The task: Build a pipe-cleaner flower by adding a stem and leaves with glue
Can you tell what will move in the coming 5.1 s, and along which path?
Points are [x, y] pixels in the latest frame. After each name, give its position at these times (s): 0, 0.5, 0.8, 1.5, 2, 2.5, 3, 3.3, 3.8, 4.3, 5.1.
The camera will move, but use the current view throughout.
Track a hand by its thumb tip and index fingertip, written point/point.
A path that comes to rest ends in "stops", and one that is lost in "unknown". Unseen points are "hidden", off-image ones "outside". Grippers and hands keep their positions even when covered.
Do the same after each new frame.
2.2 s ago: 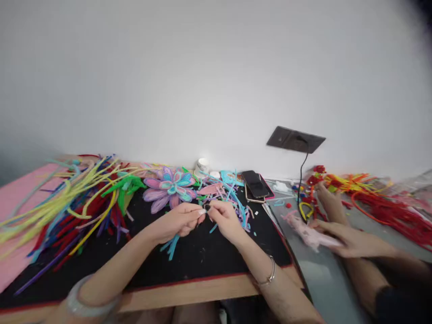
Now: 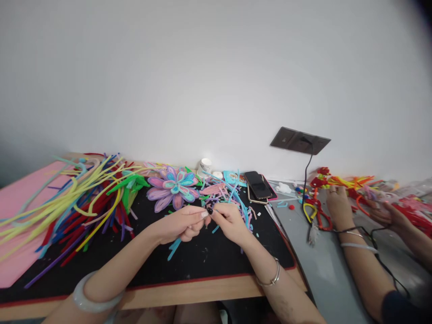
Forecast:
twisted blue pipe-cleaner stem: [192, 226] [190, 230] [208, 211] [198, 230] [201, 227] [210, 215] [210, 211] [209, 222] [210, 216] [212, 211] [213, 208]
left hand: [209, 212]/[205, 224] [209, 215]/[204, 226] [209, 215]/[206, 225] [211, 220]/[202, 233] [214, 218]/[205, 230] [214, 216]/[205, 228] [212, 215]/[206, 225] [214, 218]/[207, 230] [213, 217]/[205, 228] [213, 215]/[207, 227] [211, 217]/[207, 224]
right hand: [210, 212]/[214, 226] [209, 214]/[211, 222] [214, 208]/[220, 217] [210, 218]/[220, 227] [210, 219]/[216, 224] [209, 211]/[217, 219] [210, 206]/[219, 221] [210, 214]/[214, 220] [209, 210]/[216, 218] [213, 208]/[223, 217] [211, 206]/[215, 220]

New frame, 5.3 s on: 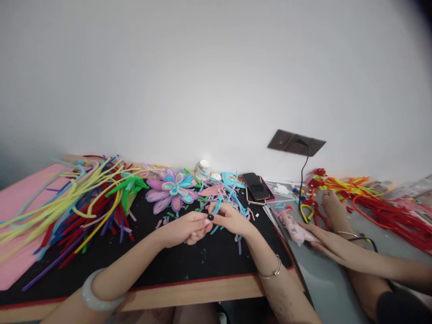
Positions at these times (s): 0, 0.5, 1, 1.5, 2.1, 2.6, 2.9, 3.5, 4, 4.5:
twisted blue pipe-cleaner stem: [213, 217] [213, 211] [214, 211] [216, 220] [214, 207] [216, 208] [218, 210] [215, 204] [218, 205] [221, 205]
right hand: [207, 218]/[213, 223] [211, 206]/[221, 216] [210, 215]/[220, 221] [214, 229]/[218, 226] [209, 209]/[218, 217] [211, 206]/[220, 215] [210, 219]/[214, 219] [205, 212]/[213, 219] [211, 206]/[220, 215] [209, 218]/[221, 225]

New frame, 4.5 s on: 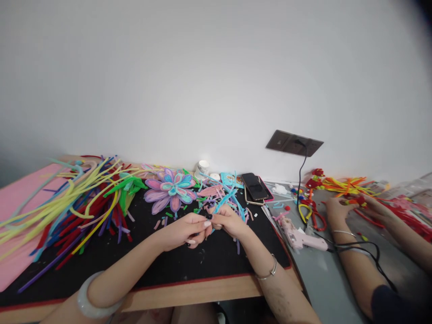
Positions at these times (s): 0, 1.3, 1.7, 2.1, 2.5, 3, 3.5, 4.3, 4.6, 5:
twisted blue pipe-cleaner stem: [220, 205] [207, 210] [221, 216] [215, 208] [219, 222] [212, 212] [212, 214] [209, 212] [211, 227] [206, 215]
left hand: [211, 222]/[206, 236] [197, 210]/[195, 219] [201, 213]/[195, 227] [205, 219]/[199, 231] [203, 231]/[196, 244] [201, 222]/[197, 233] [206, 224]/[200, 238] [201, 217]/[200, 226] [206, 228]/[199, 242] [198, 219]/[194, 228]
right hand: [208, 218]/[220, 225] [209, 207]/[213, 219] [210, 222]/[209, 215] [206, 212]/[215, 219] [212, 231]/[217, 226] [208, 214]/[218, 216] [206, 221]/[211, 221] [205, 211]/[211, 217] [208, 229]/[216, 228] [205, 209]/[216, 218]

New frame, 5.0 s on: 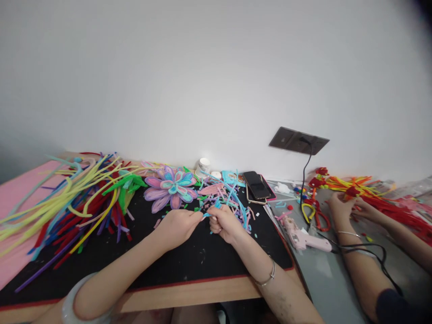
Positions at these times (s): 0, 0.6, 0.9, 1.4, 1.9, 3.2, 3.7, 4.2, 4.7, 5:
twisted blue pipe-cleaner stem: [207, 215] [209, 237] [212, 231] [207, 224] [207, 218] [206, 213] [203, 219] [203, 211] [202, 213] [204, 216]
left hand: [199, 219]/[194, 228] [206, 240]/[198, 253] [209, 227]/[203, 241] [206, 225]/[197, 238] [207, 219]/[201, 232] [200, 216]/[196, 228] [202, 218]/[194, 229] [200, 212]/[197, 224] [201, 213]/[196, 225] [197, 217]/[202, 221]
right hand: [205, 209]/[217, 218] [209, 242]/[215, 238] [207, 222]/[217, 227] [208, 230]/[212, 223] [207, 215]/[214, 227] [207, 208]/[211, 218] [205, 218]/[206, 225] [207, 213]/[206, 210] [207, 211]/[209, 223] [206, 214]/[213, 223]

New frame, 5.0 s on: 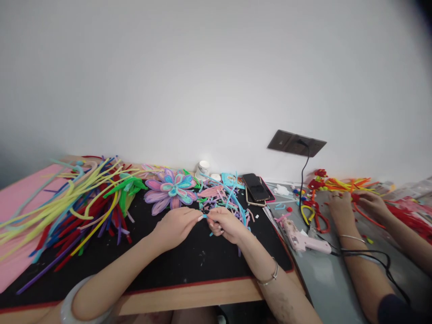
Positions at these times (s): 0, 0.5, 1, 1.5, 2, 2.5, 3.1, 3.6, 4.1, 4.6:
twisted blue pipe-cleaner stem: [203, 217] [200, 216] [202, 216] [198, 213] [202, 217] [199, 212] [198, 212] [200, 216] [191, 215] [199, 212]
left hand: [197, 218]/[201, 222] [200, 211]/[196, 223] [197, 213]/[198, 222] [197, 207]/[193, 219] [198, 216]/[198, 224] [198, 210]/[195, 223] [197, 206]/[193, 218] [198, 214]/[197, 223] [198, 206]/[192, 218] [198, 210]/[197, 221]
right hand: [205, 215]/[212, 224] [202, 218]/[201, 218] [204, 210]/[208, 220] [201, 220]/[197, 213] [203, 213]/[212, 225] [205, 213]/[202, 221] [203, 217]/[199, 210] [205, 210]/[212, 222] [203, 212]/[200, 215] [215, 201]/[216, 211]

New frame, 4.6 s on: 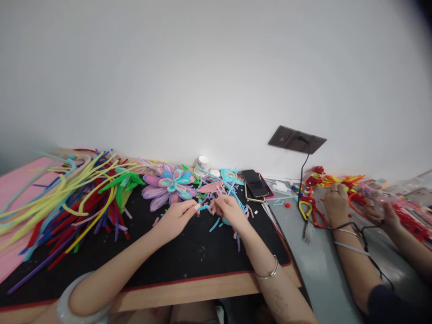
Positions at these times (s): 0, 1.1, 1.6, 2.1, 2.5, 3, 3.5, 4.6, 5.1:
twisted blue pipe-cleaner stem: [200, 209] [204, 220] [208, 220] [199, 234] [200, 233] [188, 230] [189, 235] stops
pair of blue pipe cleaners: [236, 197] [236, 197] [236, 197] [236, 197] [238, 195] [251, 156] [274, 124] [183, 200] [183, 199]
single blue pipe cleaner: [226, 197] [226, 197] [226, 197] [226, 197] [226, 197] [259, 154] [212, 214] stops
left hand: [199, 206]/[197, 217] [205, 220]/[197, 234] [201, 217]/[195, 233] [199, 206]/[191, 216] [199, 209]/[193, 218] [196, 196]/[193, 206] unknown
right hand: [216, 197]/[217, 207] [222, 216]/[225, 228] [227, 221]/[230, 229] [244, 199]/[243, 199] [243, 196]/[238, 198] [273, 162]/[264, 161] [297, 153]/[295, 142] [210, 210]/[202, 210] [210, 212]/[207, 217]

